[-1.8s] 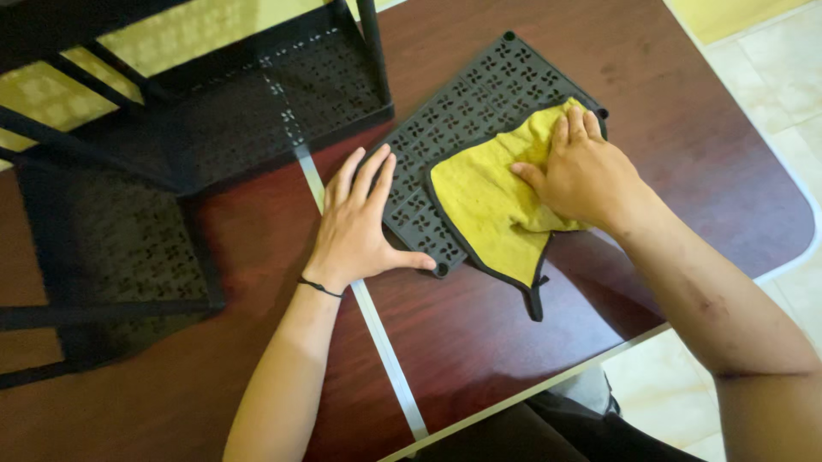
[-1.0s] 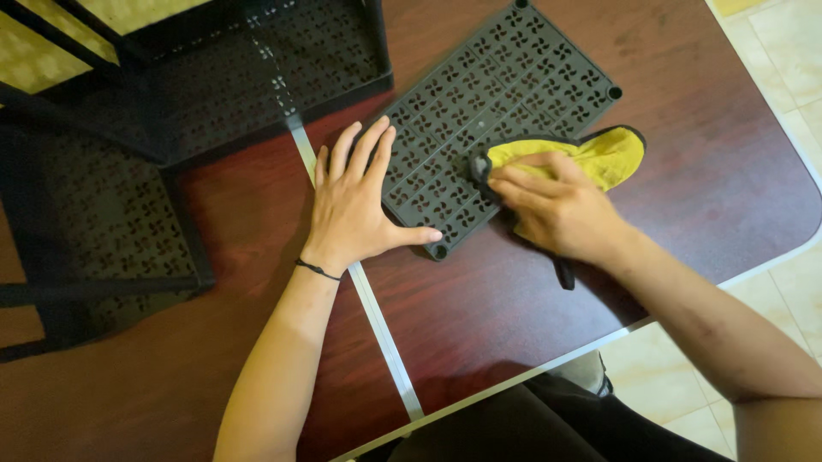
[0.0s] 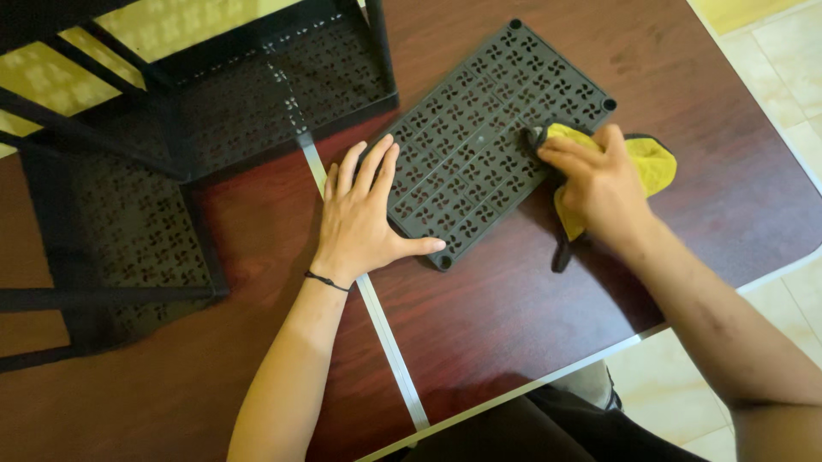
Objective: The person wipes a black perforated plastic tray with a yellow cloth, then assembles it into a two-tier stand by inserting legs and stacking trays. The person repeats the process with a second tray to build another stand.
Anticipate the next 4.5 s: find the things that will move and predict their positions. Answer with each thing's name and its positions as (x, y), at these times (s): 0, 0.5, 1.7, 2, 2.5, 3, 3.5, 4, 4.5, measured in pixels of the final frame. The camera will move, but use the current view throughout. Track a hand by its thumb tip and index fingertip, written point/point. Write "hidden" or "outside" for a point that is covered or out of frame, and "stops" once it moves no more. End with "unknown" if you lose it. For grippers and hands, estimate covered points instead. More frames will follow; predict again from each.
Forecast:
yellow cloth with black trim: (604, 173) (584, 198) (548, 179) (515, 237) (498, 250) (494, 250) (488, 225) (524, 202) (516, 215)
left hand: (440, 246)/(393, 147) (444, 251)/(391, 144) (444, 256)/(390, 144) (440, 258)/(389, 142) (433, 245)/(398, 142) (438, 251)/(397, 142) (441, 243)/(395, 144) (440, 243)/(394, 144) (443, 231)/(362, 132)
right hand: (567, 180)/(540, 152) (560, 181)/(531, 158) (539, 151)/(518, 127) (478, 243)/(449, 213) (455, 258)/(428, 221) (454, 242)/(431, 210) (477, 218)/(470, 191) (505, 203)/(518, 171) (521, 201)/(511, 168)

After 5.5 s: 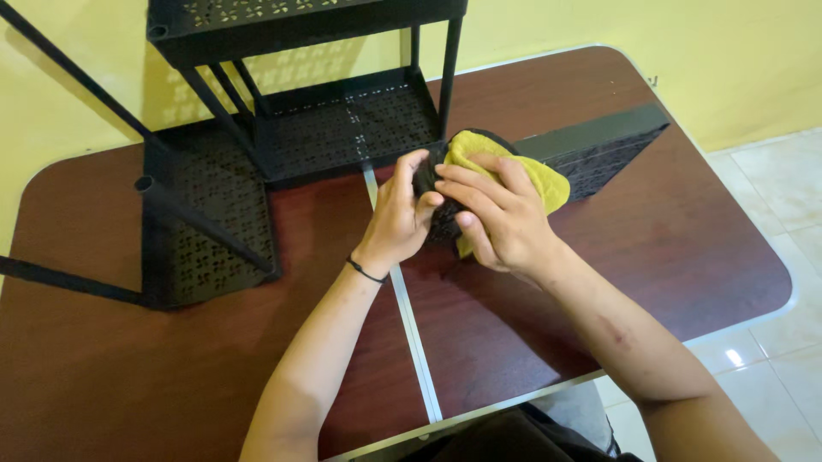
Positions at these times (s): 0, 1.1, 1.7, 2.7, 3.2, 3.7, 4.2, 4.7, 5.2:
black perforated plastic tray: (546, 173) (514, 181) (510, 184) (510, 176) (494, 176) (474, 173) (385, 228) (370, 210) (384, 210)
yellow cloth with black trim: (511, 177) (510, 185) (524, 177) (559, 149) (587, 140) (546, 120) (419, 131) (451, 127) (486, 120)
left hand: (452, 192)/(431, 152) (405, 191)/(409, 200) (401, 190)/(403, 203) (395, 191)/(399, 205) (394, 190)/(400, 202) (418, 202)/(414, 191) (359, 170)/(351, 136) (334, 185)/(316, 125) (323, 173)/(327, 143)
right hand: (462, 209)/(449, 186) (471, 190)/(465, 169) (488, 181)/(480, 173) (500, 167)/(494, 160) (615, 123)/(620, 104) (574, 75)/(565, 45) (396, 103)/(380, 80) (395, 165)/(359, 124) (416, 112)/(403, 97)

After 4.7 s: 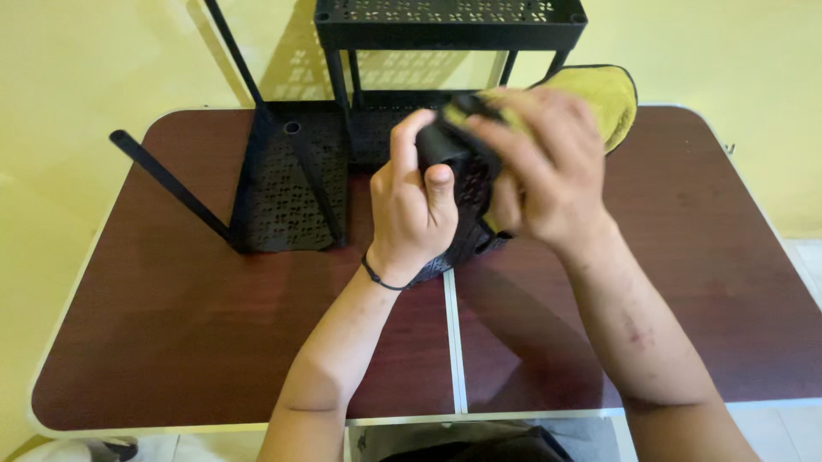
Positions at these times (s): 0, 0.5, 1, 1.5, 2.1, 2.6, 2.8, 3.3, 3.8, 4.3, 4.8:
black perforated plastic tray: (465, 193) (475, 196) (477, 198) (469, 192) (463, 193) (445, 204) (472, 200) (451, 215) (458, 212) (532, 204) (539, 216)
yellow cloth with black trim: (559, 128) (589, 129) (602, 137) (598, 140) (587, 147) (557, 157) (566, 165) (564, 170) (584, 158) (574, 178) (576, 202)
left hand: (446, 162)/(431, 114) (435, 152)/(434, 131) (428, 156)/(433, 138) (401, 152)/(417, 136) (399, 152)/(411, 134) (406, 153)/(417, 136) (410, 152)/(417, 136) (378, 156)/(401, 149) (385, 159)/(409, 150) (428, 153)/(435, 153) (442, 158)/(446, 177)
right hand: (498, 156)/(478, 114) (526, 113)/(517, 99) (543, 115)/(537, 109) (539, 115)/(540, 123) (537, 123)/(533, 120) (480, 155)/(472, 139) (578, 109)/(571, 101) (535, 119)/(531, 130) (531, 137)/(541, 98) (522, 152)/(547, 103) (514, 197)/(529, 176)

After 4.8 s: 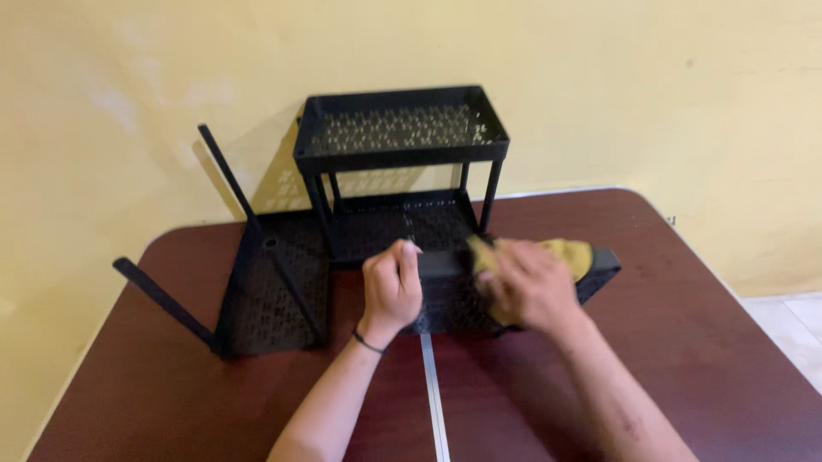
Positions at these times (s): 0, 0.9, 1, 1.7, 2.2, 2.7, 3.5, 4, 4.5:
black perforated plastic tray: (501, 285) (525, 276) (519, 277) (509, 277) (510, 278) (509, 252) (428, 277) (442, 277) (433, 252)
yellow cloth with black trim: (533, 269) (532, 262) (555, 257) (615, 252) (617, 254) (604, 242) (510, 224) (516, 231) (493, 255)
left hand: (409, 241)/(417, 255) (422, 256)/(426, 269) (422, 255)/(424, 272) (419, 257)/(423, 270) (418, 254)/(421, 267) (388, 260)/(395, 266) (373, 241)/(376, 244) (386, 239)/(394, 241) (354, 238)/(376, 229)
right hand: (479, 268)/(490, 249) (472, 272)/(475, 253) (508, 258)/(514, 242) (583, 240)/(584, 222) (569, 250)/(579, 223) (617, 222)/(616, 202) (480, 214)/(485, 188) (480, 213)/(481, 195) (516, 224)/(522, 196)

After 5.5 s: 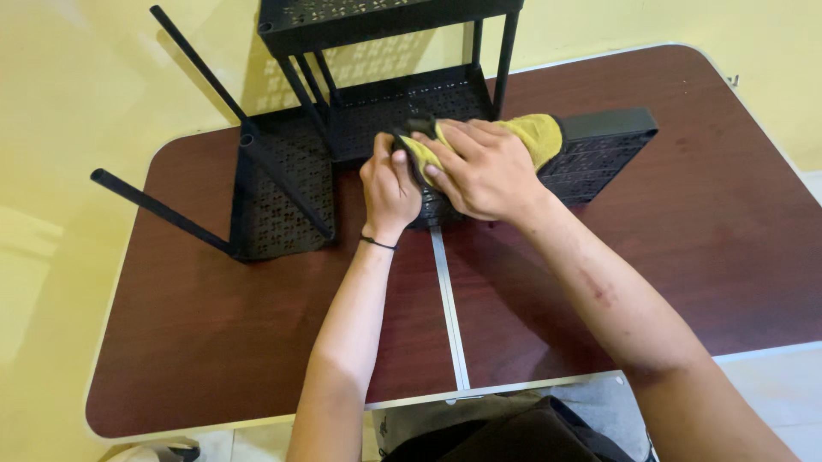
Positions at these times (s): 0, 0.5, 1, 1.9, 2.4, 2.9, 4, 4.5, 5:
black perforated plastic tray: (527, 167) (523, 171) (505, 173) (496, 177) (508, 160) (467, 190) (436, 192) (438, 199) (433, 199)
yellow cloth with black trim: (501, 144) (512, 152) (613, 138) (600, 140) (620, 150) (475, 122) (538, 94) (555, 112) (559, 112)
left hand: (399, 146)/(404, 144) (393, 152)/(402, 153) (394, 150)/(403, 155) (392, 150)/(402, 152) (377, 138)/(388, 144) (393, 151)/(390, 113) (381, 152)/(381, 125) (376, 163)/(382, 142) (358, 161)/(370, 141)
right hand: (430, 168)/(422, 132) (448, 169)/(446, 136) (605, 128)/(607, 102) (540, 142)/(546, 120) (632, 127)/(642, 92) (418, 156)/(389, 96) (442, 122)/(430, 92) (464, 121)/(450, 106) (463, 107)/(452, 96)

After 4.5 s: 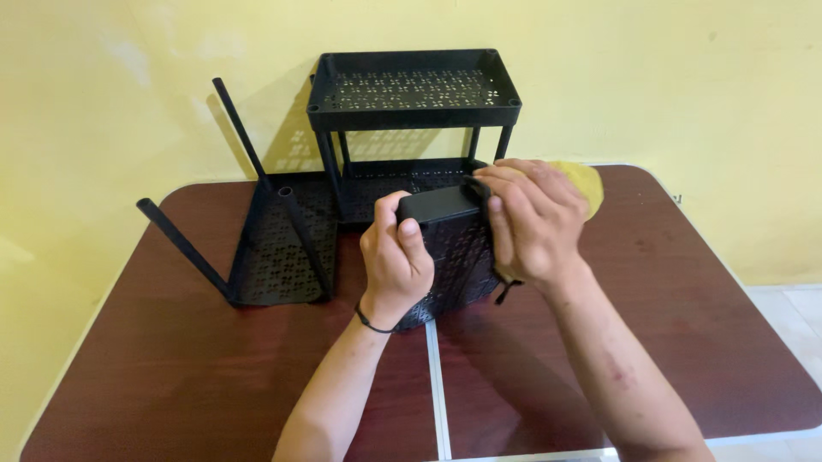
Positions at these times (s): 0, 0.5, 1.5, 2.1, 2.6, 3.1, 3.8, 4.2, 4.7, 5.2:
black perforated plastic tray: (456, 250) (452, 250) (449, 241) (447, 241) (464, 232) (458, 295) (465, 293) (448, 311) (446, 300) (481, 299)
yellow cloth with black trim: (563, 193) (566, 194) (557, 180) (549, 182) (570, 273) (571, 257) stops
left hand: (410, 216)/(412, 199) (396, 212)/(402, 197) (391, 202)/(392, 183) (381, 207)/(383, 184) (363, 221)/(375, 188) (381, 299)/(387, 273) (374, 301)/(371, 281) (356, 321)/(352, 323) (364, 334)/(354, 347) (393, 293)/(383, 298)
right hand: (487, 190)/(477, 178) (489, 180)/(480, 171) (485, 176)/(478, 160) (490, 172)/(480, 161) (550, 233)/(548, 218) (530, 276)/(531, 249) (553, 265)/(554, 263) (532, 266)/(535, 248) (507, 240)/(503, 228) (564, 278)/(574, 263)

